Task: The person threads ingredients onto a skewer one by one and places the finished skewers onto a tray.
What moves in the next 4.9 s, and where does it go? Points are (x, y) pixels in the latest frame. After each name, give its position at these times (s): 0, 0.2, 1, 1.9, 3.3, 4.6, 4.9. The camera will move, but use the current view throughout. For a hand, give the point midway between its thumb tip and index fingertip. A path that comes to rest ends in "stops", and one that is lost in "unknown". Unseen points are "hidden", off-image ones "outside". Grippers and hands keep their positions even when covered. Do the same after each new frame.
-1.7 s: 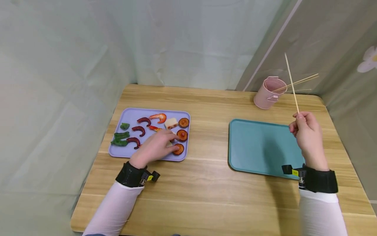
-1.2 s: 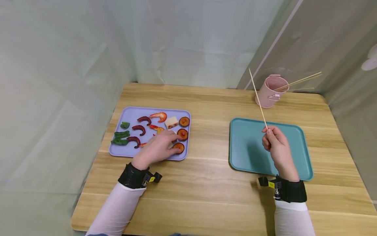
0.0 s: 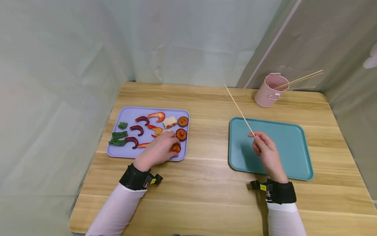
bamboo skewer: (243, 116) (244, 116) (230, 124) (221, 138) (219, 140) stops
round brown mushroom: (175, 148) (175, 148) (184, 120) (189, 120) (187, 121) (192, 119) (195, 120)
left hand: (173, 151) (174, 148) (179, 114) (182, 116) (181, 117) (183, 116) (186, 118)
right hand: (247, 136) (247, 136) (238, 141) (233, 151) (231, 154) (228, 153) (227, 155)

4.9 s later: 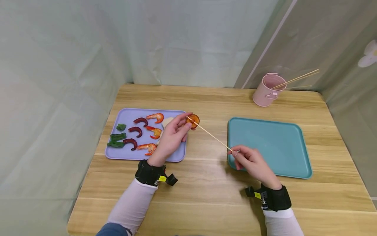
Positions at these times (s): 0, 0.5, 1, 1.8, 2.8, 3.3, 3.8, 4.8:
bamboo skewer: (216, 138) (213, 138) (209, 136) (205, 132) (208, 133) (214, 130) stops
round brown mushroom: (193, 121) (197, 124) (201, 128) (206, 133) (214, 139) (219, 137) stops
left hand: (185, 118) (189, 122) (194, 126) (200, 131) (203, 135) (174, 121) (172, 127) (177, 133)
right hand: (226, 154) (220, 156) (213, 155) (207, 151) (211, 149) (217, 147) stops

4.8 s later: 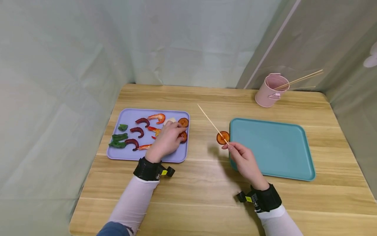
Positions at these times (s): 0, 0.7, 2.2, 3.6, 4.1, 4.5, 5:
bamboo skewer: (218, 131) (218, 131) (209, 138) stops
round brown mushroom: (223, 138) (224, 138) (215, 145) (215, 149) (215, 148) (214, 147) (213, 146)
round brown mushroom: (183, 137) (184, 136) (183, 119) (181, 120) (186, 123) stops
left hand: (179, 133) (179, 133) (175, 115) (177, 117) (181, 119) stops
right hand: (221, 147) (221, 147) (214, 154) (215, 157) (214, 157) (213, 156) (212, 155)

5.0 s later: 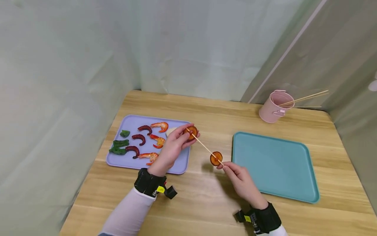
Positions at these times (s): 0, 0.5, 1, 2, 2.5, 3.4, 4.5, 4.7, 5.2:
bamboo skewer: (210, 152) (212, 151) (213, 152) (214, 150) (216, 148) (217, 148) (216, 148) stops
round brown mushroom: (191, 132) (205, 142) (206, 143) (210, 144) (212, 143) (212, 143) (212, 144) stops
round brown mushroom: hidden (186, 131) (186, 131) (186, 131) (186, 131) (187, 131) (185, 124) (184, 123) (187, 126)
left hand: (185, 128) (199, 138) (202, 141) (200, 140) (194, 135) (180, 130) (181, 121) (181, 117) (182, 120)

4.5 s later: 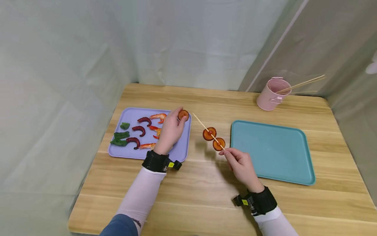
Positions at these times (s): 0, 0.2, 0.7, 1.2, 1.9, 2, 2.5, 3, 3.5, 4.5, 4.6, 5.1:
round brown mushroom: (183, 115) (182, 114) (185, 116) (185, 117) (187, 118) (188, 118) (190, 118) (195, 120) (197, 121) (200, 124) (201, 125) (208, 120)
left hand: (179, 112) (178, 108) (180, 111) (178, 110) (181, 111) (181, 111) (184, 113) (190, 115) (193, 118) stops

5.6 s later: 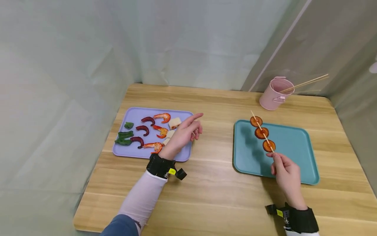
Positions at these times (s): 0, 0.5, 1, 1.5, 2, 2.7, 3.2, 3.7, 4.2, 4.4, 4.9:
bamboo skewer: (265, 136) (307, 151) (310, 154) (310, 160) stops
round brown mushroom: (269, 146) (309, 161) (314, 163) (311, 166) stops
round brown mushroom: (262, 133) (303, 147) (307, 151) (306, 153) stops
round brown mushroom: (256, 121) (300, 134) (303, 140) stops
bamboo skewer: (303, 85) (303, 85) (303, 85) (303, 85) (303, 85) (303, 85) (303, 85) (303, 85) (301, 87) (301, 87) (308, 93)
right hand: (265, 155) (304, 169) (310, 172) (311, 175) (312, 177) (315, 173) (318, 118) (310, 90) (305, 96) (304, 96) (320, 94)

